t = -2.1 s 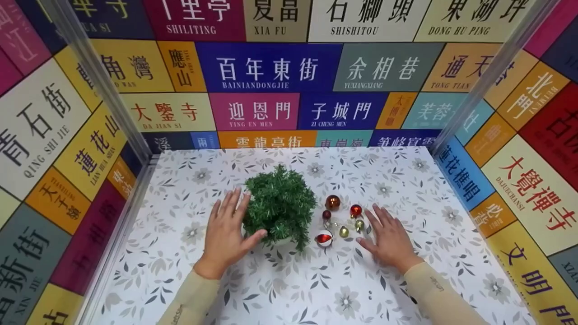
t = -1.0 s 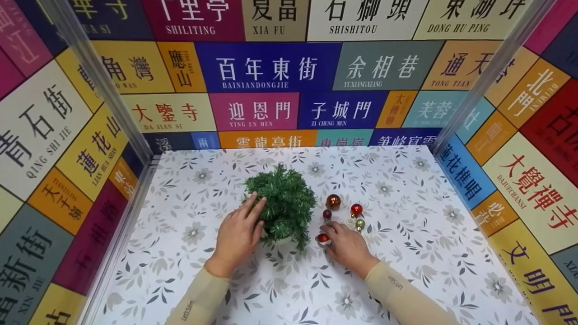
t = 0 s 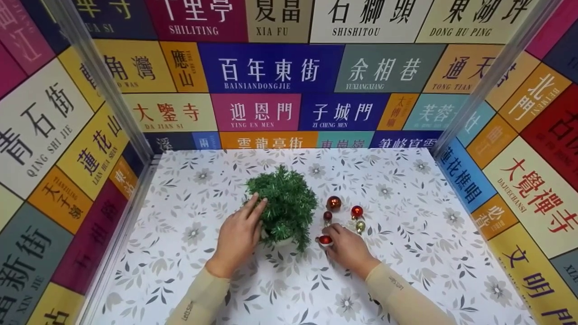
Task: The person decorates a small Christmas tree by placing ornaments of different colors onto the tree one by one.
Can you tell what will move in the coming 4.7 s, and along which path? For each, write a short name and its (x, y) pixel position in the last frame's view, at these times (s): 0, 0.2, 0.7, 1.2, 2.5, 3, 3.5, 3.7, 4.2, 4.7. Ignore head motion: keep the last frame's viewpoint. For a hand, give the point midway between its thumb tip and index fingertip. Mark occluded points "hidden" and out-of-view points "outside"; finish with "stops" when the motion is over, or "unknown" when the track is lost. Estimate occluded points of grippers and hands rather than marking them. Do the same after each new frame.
red and white ball ornament: (325, 240) (325, 240) (330, 235) (326, 233) (304, 237) (301, 239) (302, 240) (302, 244) (282, 245) (283, 249)
left hand: (270, 205) (270, 205) (270, 205) (270, 205) (286, 230) (291, 234) (288, 233) stops
right hand: (329, 236) (330, 235) (335, 229) (331, 231) (310, 233) (307, 235) (308, 236) (309, 239) (305, 242) (297, 237)

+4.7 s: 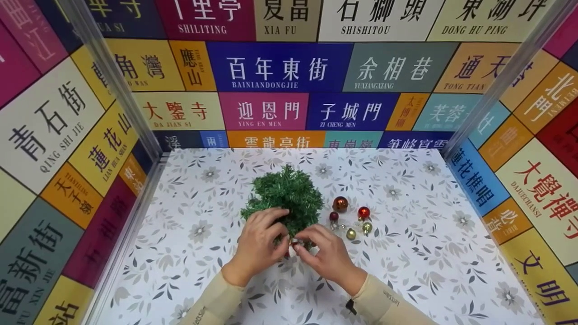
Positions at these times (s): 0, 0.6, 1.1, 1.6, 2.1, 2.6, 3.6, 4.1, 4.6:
red and white ball ornament: (288, 249) (282, 251) (280, 257) (284, 253) (287, 252) (281, 258) (270, 253) stops
left hand: (291, 230) (293, 229) (293, 232) (290, 225) (288, 223) (286, 230) (291, 213) (289, 213) (285, 211)
right hand: (302, 237) (300, 235) (300, 236) (303, 228) (303, 226) (301, 233) (317, 239) (327, 241) (339, 237)

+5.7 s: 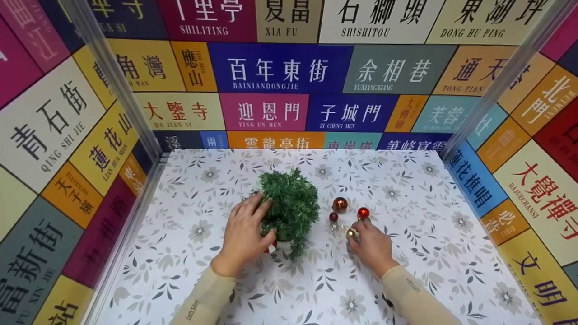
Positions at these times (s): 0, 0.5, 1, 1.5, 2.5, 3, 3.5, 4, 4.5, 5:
small smooth gold ball ornament: (350, 233) (350, 233) (349, 233) (350, 233) (347, 232) (338, 234) (331, 237) (322, 240) (314, 240) (310, 241)
left hand: (277, 208) (274, 208) (273, 208) (274, 208) (275, 208) (276, 208) (280, 210) (285, 213) (298, 227) (303, 229)
right hand: (355, 229) (353, 229) (353, 230) (353, 230) (350, 229) (342, 230) (335, 232) (327, 235) (320, 236) (316, 238)

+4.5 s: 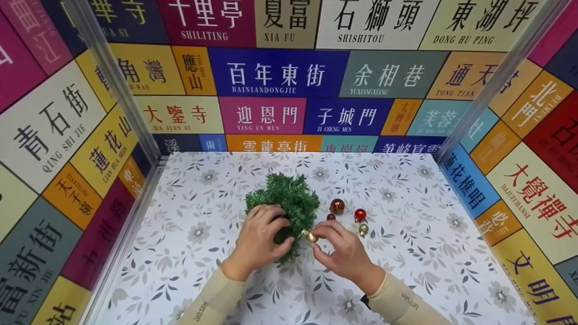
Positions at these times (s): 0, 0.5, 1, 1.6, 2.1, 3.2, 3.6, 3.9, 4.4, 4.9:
small smooth gold ball ornament: (312, 237) (308, 238) (311, 239) (310, 242) (307, 243) (296, 247) (296, 249) (296, 249) (301, 243) (304, 242)
right hand: (318, 234) (314, 237) (316, 234) (316, 237) (314, 237) (309, 235) (305, 235) (307, 235) (310, 227) (311, 223)

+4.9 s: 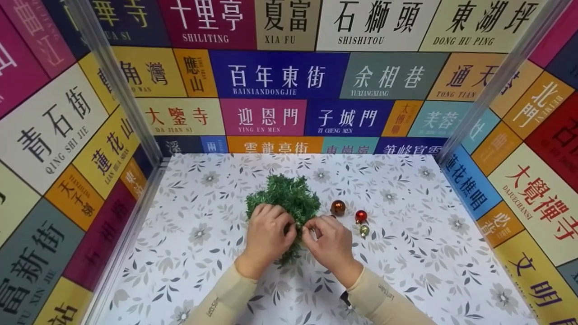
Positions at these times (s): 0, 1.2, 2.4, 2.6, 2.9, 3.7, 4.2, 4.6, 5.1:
left hand: (297, 217) (296, 220) (287, 216) stops
right hand: (312, 224) (316, 227) (347, 231) (364, 224) (370, 223) (366, 227) stops

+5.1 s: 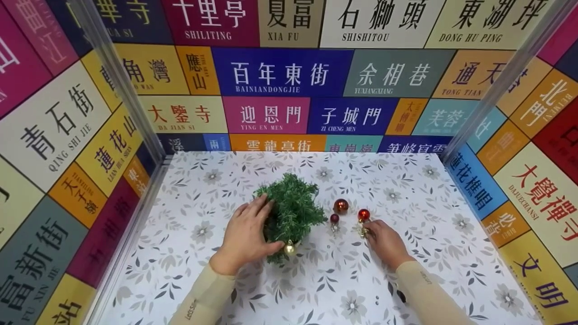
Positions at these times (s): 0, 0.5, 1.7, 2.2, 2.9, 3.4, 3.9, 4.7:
small textured gold ball ornament: (365, 231) (365, 231) (365, 231) (365, 231) (359, 229) (338, 230) (327, 233) (307, 242)
right hand: (369, 226) (370, 226) (369, 226) (370, 226) (364, 226) (346, 225) (333, 228) (315, 238)

